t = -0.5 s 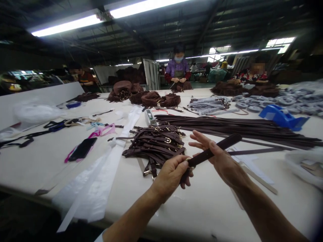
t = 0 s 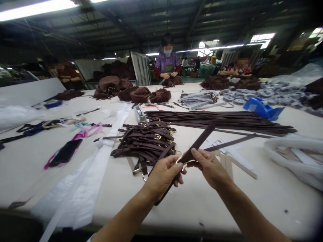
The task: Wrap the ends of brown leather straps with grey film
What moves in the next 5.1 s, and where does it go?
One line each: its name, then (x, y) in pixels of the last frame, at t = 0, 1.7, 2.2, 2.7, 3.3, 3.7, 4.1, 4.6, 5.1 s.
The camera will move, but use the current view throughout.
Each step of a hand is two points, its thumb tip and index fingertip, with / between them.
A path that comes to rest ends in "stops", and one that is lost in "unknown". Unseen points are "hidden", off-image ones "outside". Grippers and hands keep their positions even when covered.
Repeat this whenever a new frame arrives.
brown leather strap with gold buckle: (191, 155) (175, 166) (169, 149) (164, 151) (168, 161) (167, 158) (167, 163) (171, 168) (144, 164)
right hand: (191, 150)/(184, 155) (180, 162)/(175, 151) (172, 147)/(173, 145) (184, 155)/(183, 134) (176, 169)/(183, 178) (167, 158)/(172, 166) (169, 159)/(164, 157) (155, 136)/(158, 126) (137, 158)/(143, 162)

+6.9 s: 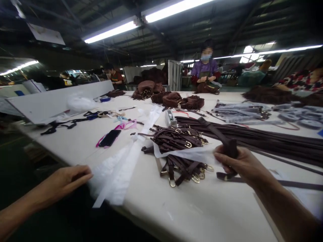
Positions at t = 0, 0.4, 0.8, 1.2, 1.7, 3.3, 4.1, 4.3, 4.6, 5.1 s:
brown leather strap with gold buckle: (230, 149) (223, 156) (208, 162) (210, 169) (205, 173) (195, 176) hidden hidden hidden (193, 180)
translucent grey film sleeve: (179, 154) (198, 169) (188, 172) (192, 185) (192, 190) (184, 185) (183, 184) (165, 192) (172, 199) (184, 213)
right hand: (216, 155)/(218, 155) (208, 161)/(210, 163) (196, 168)/(199, 172) (198, 175)/(199, 182) (193, 183)/(194, 189) (186, 185)/(185, 189) unknown

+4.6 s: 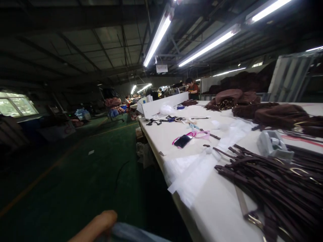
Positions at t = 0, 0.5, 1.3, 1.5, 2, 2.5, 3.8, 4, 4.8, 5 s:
translucent grey film sleeve: outside outside outside outside (318, 230) outside outside outside outside outside

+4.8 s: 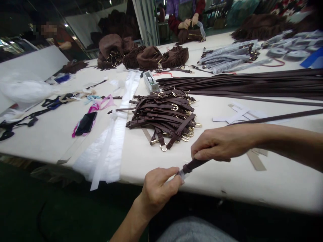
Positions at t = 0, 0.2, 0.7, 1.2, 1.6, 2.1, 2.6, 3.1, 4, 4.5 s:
brown leather strap with gold buckle: (198, 163) (192, 167) (190, 162) (185, 174) (183, 172) (190, 168) (188, 172) (189, 169) (183, 174) (175, 168)
translucent grey film sleeve: (178, 177) (180, 176) (175, 175) (178, 178) (178, 177) (178, 176) (181, 178) (179, 177) (176, 178) (166, 175)
left hand: (178, 182)/(181, 181) (177, 178)/(182, 173) (188, 181)/(177, 160) (184, 184)/(176, 183) (194, 186)/(187, 175) (191, 178)/(185, 178) (197, 188)/(190, 186) (194, 189)/(186, 182) (196, 193)/(190, 173) (182, 182)/(177, 170)
right hand: (199, 160)/(208, 166) (195, 165)/(201, 168) (189, 167)/(193, 168) (190, 172)/(192, 174) (187, 172)/(183, 174) (191, 177)/(185, 166) (186, 175)/(192, 173) (190, 179)/(185, 169) (183, 181)/(183, 183) (182, 167)/(180, 160)

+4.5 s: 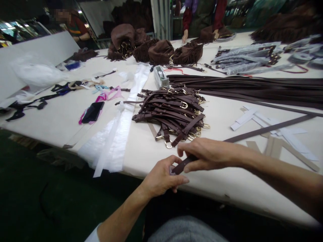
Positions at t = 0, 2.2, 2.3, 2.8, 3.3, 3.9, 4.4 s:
brown leather strap with gold buckle: (183, 165) hidden (162, 176) (159, 147) (145, 149) (107, 189) (115, 187)
translucent grey film sleeve: (172, 171) (157, 194) (154, 188) (138, 169) (142, 154) (108, 189) (115, 187)
left hand: (188, 179)/(183, 168) (152, 192)/(157, 189) (148, 186)/(153, 183) (129, 161)/(134, 162) (149, 154)/(142, 144) (99, 138)/(90, 123) outside/(36, 112)

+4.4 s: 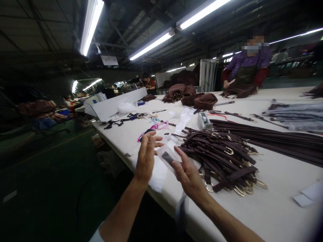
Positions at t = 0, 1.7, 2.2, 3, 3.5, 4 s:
brown leather strap with gold buckle: (179, 192) (231, 207) (186, 149) (193, 189) (191, 171) (198, 176)
translucent grey film sleeve: (179, 192) (230, 201) (188, 149) (191, 183) (194, 168) (198, 176)
right hand: (173, 162)/(173, 149) (242, 157)/(232, 160) (189, 201)/(178, 186) (192, 180)/(182, 188) (216, 160)/(210, 158) (229, 205)/(217, 217)

